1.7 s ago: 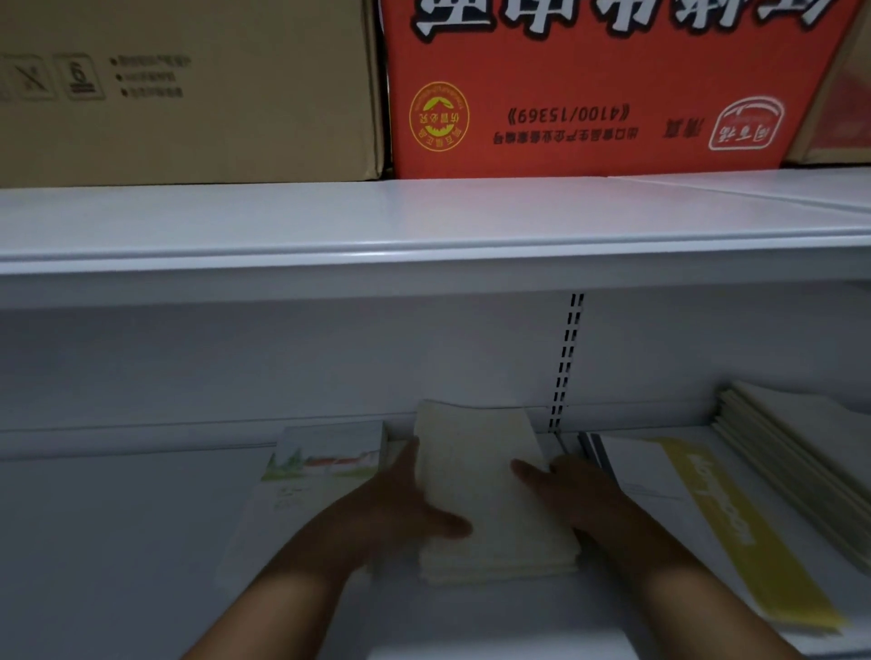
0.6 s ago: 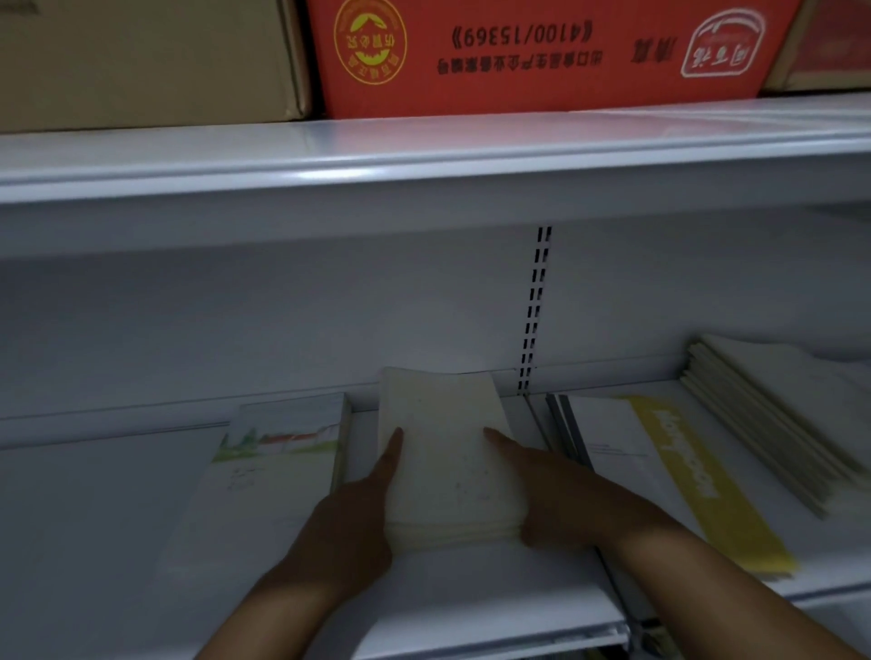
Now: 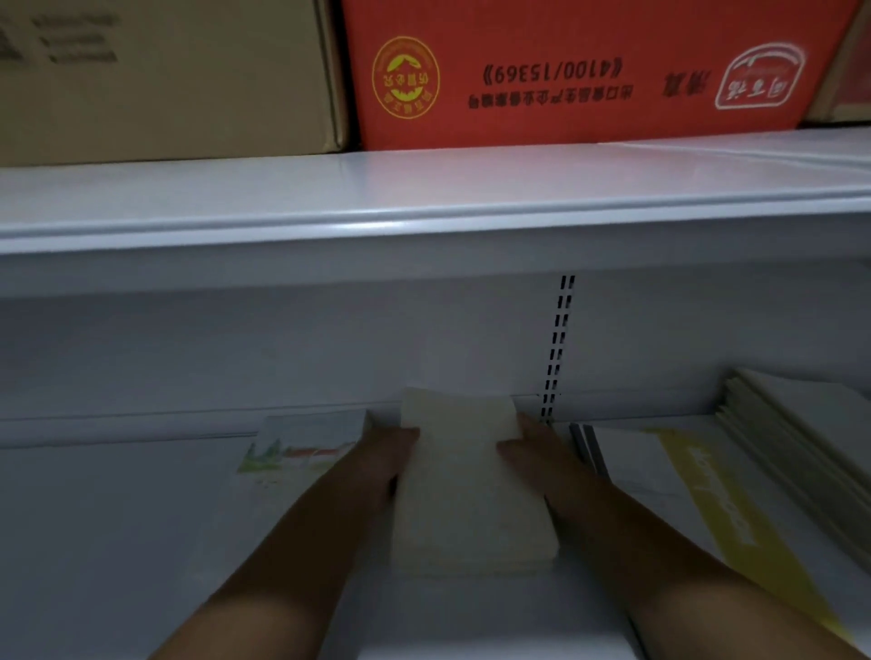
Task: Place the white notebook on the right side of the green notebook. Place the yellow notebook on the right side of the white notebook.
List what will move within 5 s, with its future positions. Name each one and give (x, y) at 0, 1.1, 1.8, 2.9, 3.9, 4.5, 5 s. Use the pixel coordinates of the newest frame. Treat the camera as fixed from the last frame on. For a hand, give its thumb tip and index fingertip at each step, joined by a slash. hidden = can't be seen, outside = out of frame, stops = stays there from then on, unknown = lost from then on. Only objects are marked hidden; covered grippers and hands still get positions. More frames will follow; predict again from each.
stack of yellow-striped notebooks: (687, 517) (687, 517) (736, 531) (796, 481) (735, 474) (733, 470) outside
left hand: (421, 434)/(426, 445) (527, 405)/(517, 373) (662, 479)/(642, 485) (678, 512)/(655, 443) (650, 551)/(660, 484) (642, 544)/(668, 491) outside
right hand: (492, 445)/(494, 420) (639, 426)/(664, 402) (740, 531)/(720, 480) (808, 469)/(795, 455) (758, 502)/(736, 479) (756, 496)/(740, 475) outside

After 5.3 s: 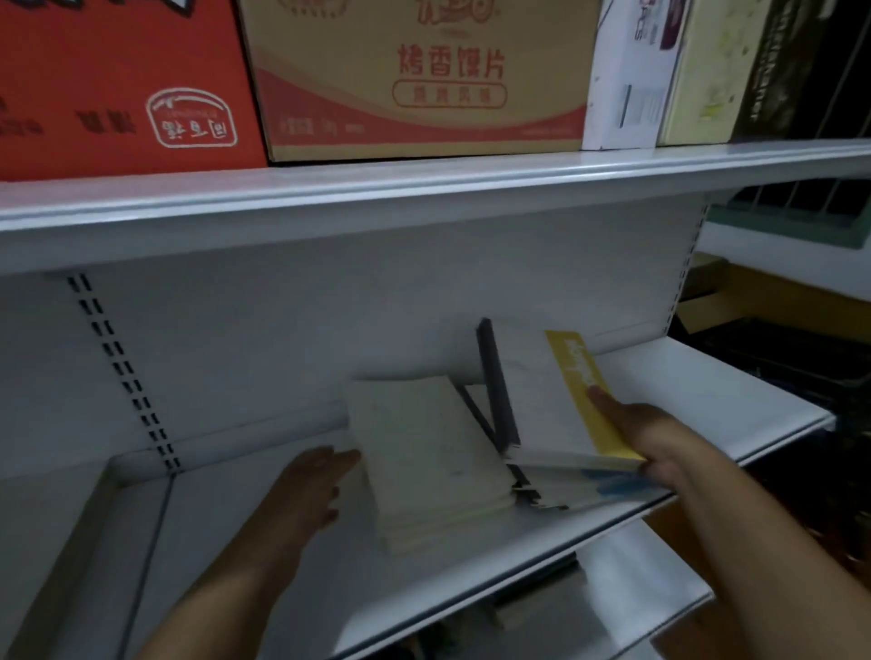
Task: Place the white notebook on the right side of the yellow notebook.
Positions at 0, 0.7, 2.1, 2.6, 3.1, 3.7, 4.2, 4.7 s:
stack of yellow-striped notebooks: (555, 395) (553, 429) (506, 397) stops
stack of cream-white notebooks: (429, 452) (441, 440) (229, 519) (216, 495) (211, 503) (185, 511) (161, 514) (179, 512)
left hand: (361, 447)/(345, 440) (415, 429)/(411, 463) (171, 592)/(144, 502) (172, 520)/(133, 464) (103, 537)/(105, 494) (202, 636)/(241, 581) (167, 653)/(193, 604) (208, 651)/(220, 587)
right hand: (586, 385)/(580, 420) (582, 410)/(598, 432) (225, 522)/(280, 461) (212, 468)/(258, 444) (231, 459)/(257, 487) (206, 460)/(242, 488) (182, 460)/(216, 485) (216, 493)/(210, 467)

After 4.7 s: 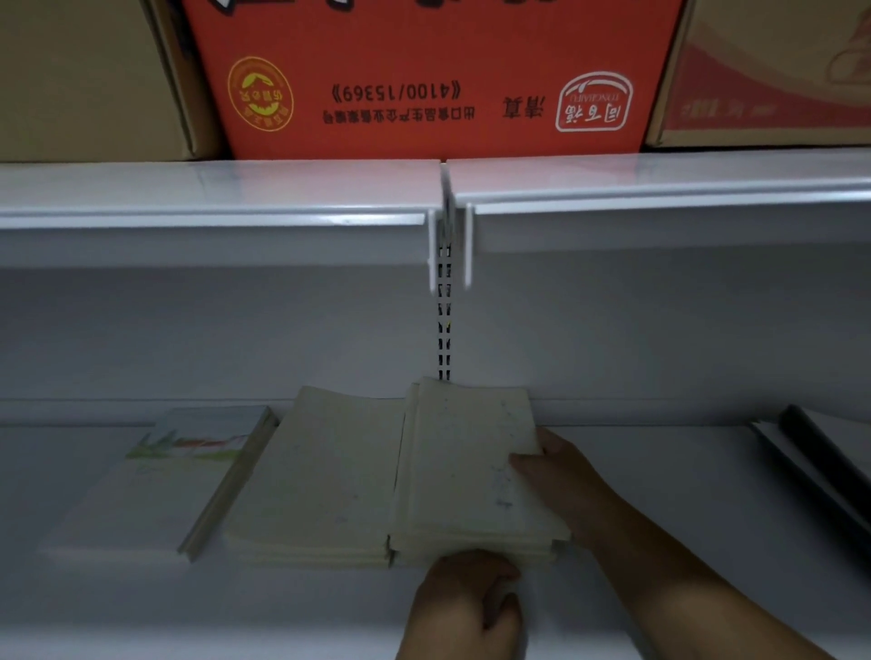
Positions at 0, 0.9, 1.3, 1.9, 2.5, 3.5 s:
stack of cream-white notebooks: (324, 474) (324, 474) (324, 474) (335, 473) (348, 474) (346, 469)
left hand: (521, 605)/(515, 547) (433, 456)/(405, 458) (429, 439)/(413, 412) (263, 446)/(271, 412) (308, 456)/(281, 418) (275, 452)/(297, 466)
right hand: (512, 460)/(503, 434) (511, 458)/(510, 432) (511, 445)/(510, 427) (512, 472)/(506, 436) (494, 469)/(514, 430) (508, 477)/(493, 448)

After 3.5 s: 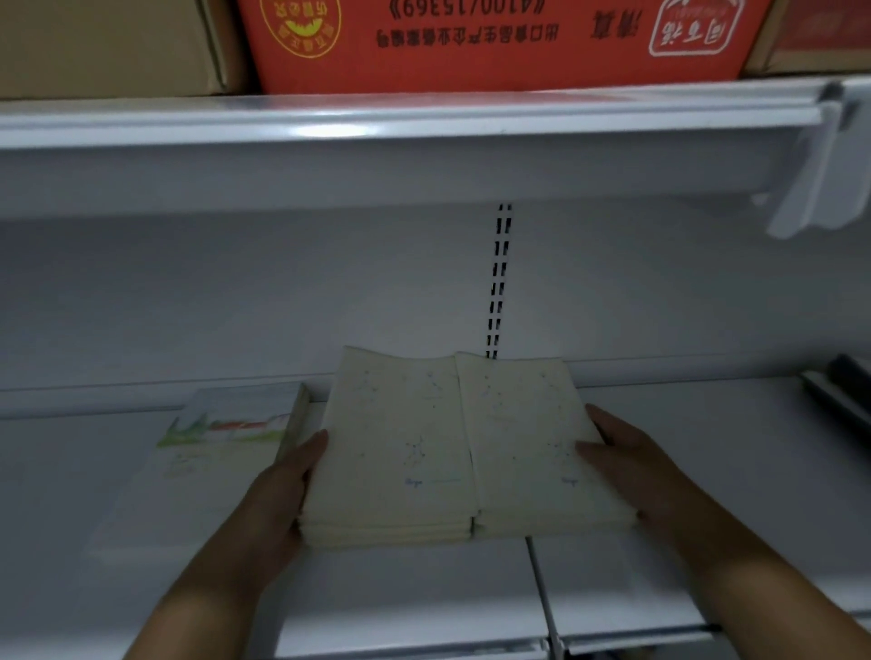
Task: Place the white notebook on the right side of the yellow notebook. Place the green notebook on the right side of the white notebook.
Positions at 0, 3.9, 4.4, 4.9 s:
green landscape-cover notebook stack: (207, 465) (223, 466) (422, 459) (733, 448)
left hand: (335, 433)/(360, 445) (202, 456)/(192, 460) unknown
right hand: (579, 442)/(564, 414) (585, 434)/(577, 403) (587, 417)/(574, 401) (817, 414)/(779, 438)

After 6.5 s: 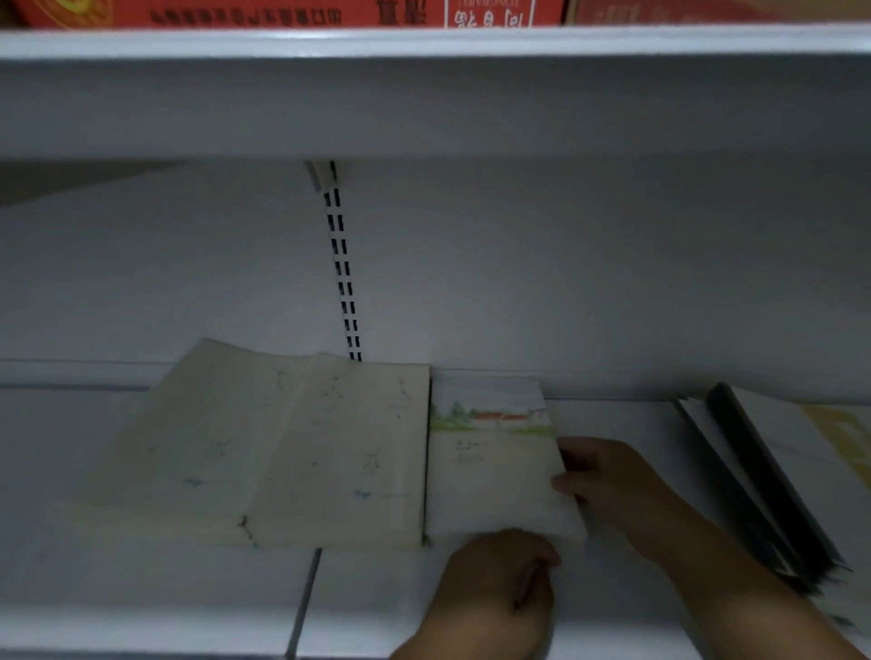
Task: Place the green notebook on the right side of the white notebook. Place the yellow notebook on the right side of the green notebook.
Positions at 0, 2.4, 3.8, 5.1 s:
stack of yellow-striped notebooks: (810, 476) (810, 476) (684, 405) (650, 464)
stack of blue-striped notebooks: (735, 476) (735, 476) outside outside
left hand: (549, 575)/(564, 522) (679, 425)/(688, 417) (664, 390)/(667, 380) (644, 538)/(667, 451)
right hand: (554, 488)/(531, 454) (822, 414)/(804, 394) (706, 530)/(667, 497) (680, 471)/(670, 467)

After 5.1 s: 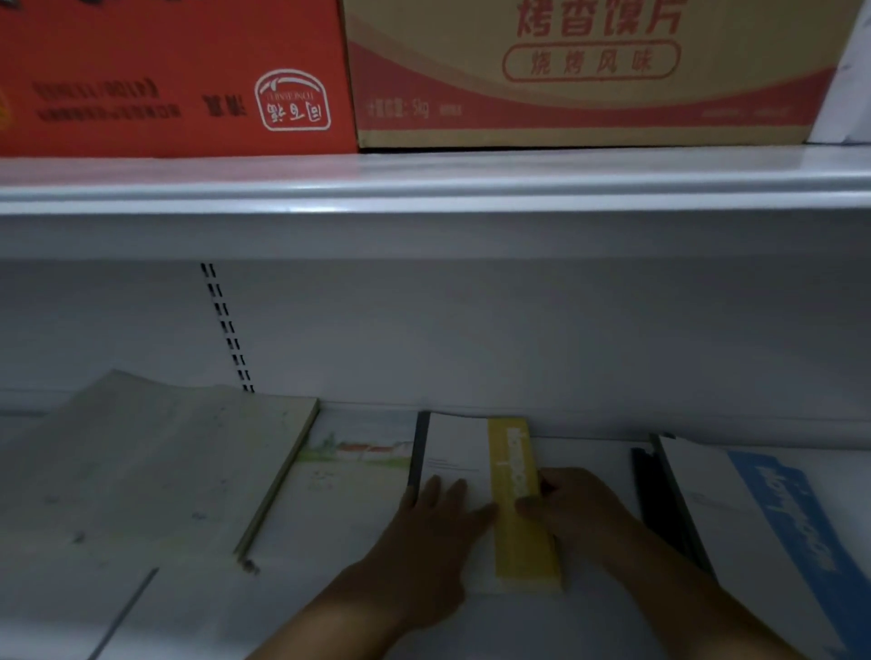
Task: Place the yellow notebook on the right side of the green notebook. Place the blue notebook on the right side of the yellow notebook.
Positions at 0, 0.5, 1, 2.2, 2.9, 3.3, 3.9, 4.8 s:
stack of blue-striped notebooks: (769, 538) (769, 538) (769, 538) (781, 466) (742, 520) (746, 513) (721, 494) (632, 500)
left hand: (461, 570)/(499, 485) (456, 556)/(500, 481) (477, 580)/(504, 494) (740, 497)/(672, 419) (679, 550)/(639, 469) (659, 535)/(646, 470) (657, 459)/(635, 470) (595, 563)/(623, 499)
right hand: (513, 505)/(513, 501) (530, 526)/(496, 488) (527, 494)/(533, 450) (804, 507)/(783, 459) (817, 527)/(766, 485) (811, 529)/(809, 491) (757, 510)/(734, 469) (664, 502)/(647, 481)

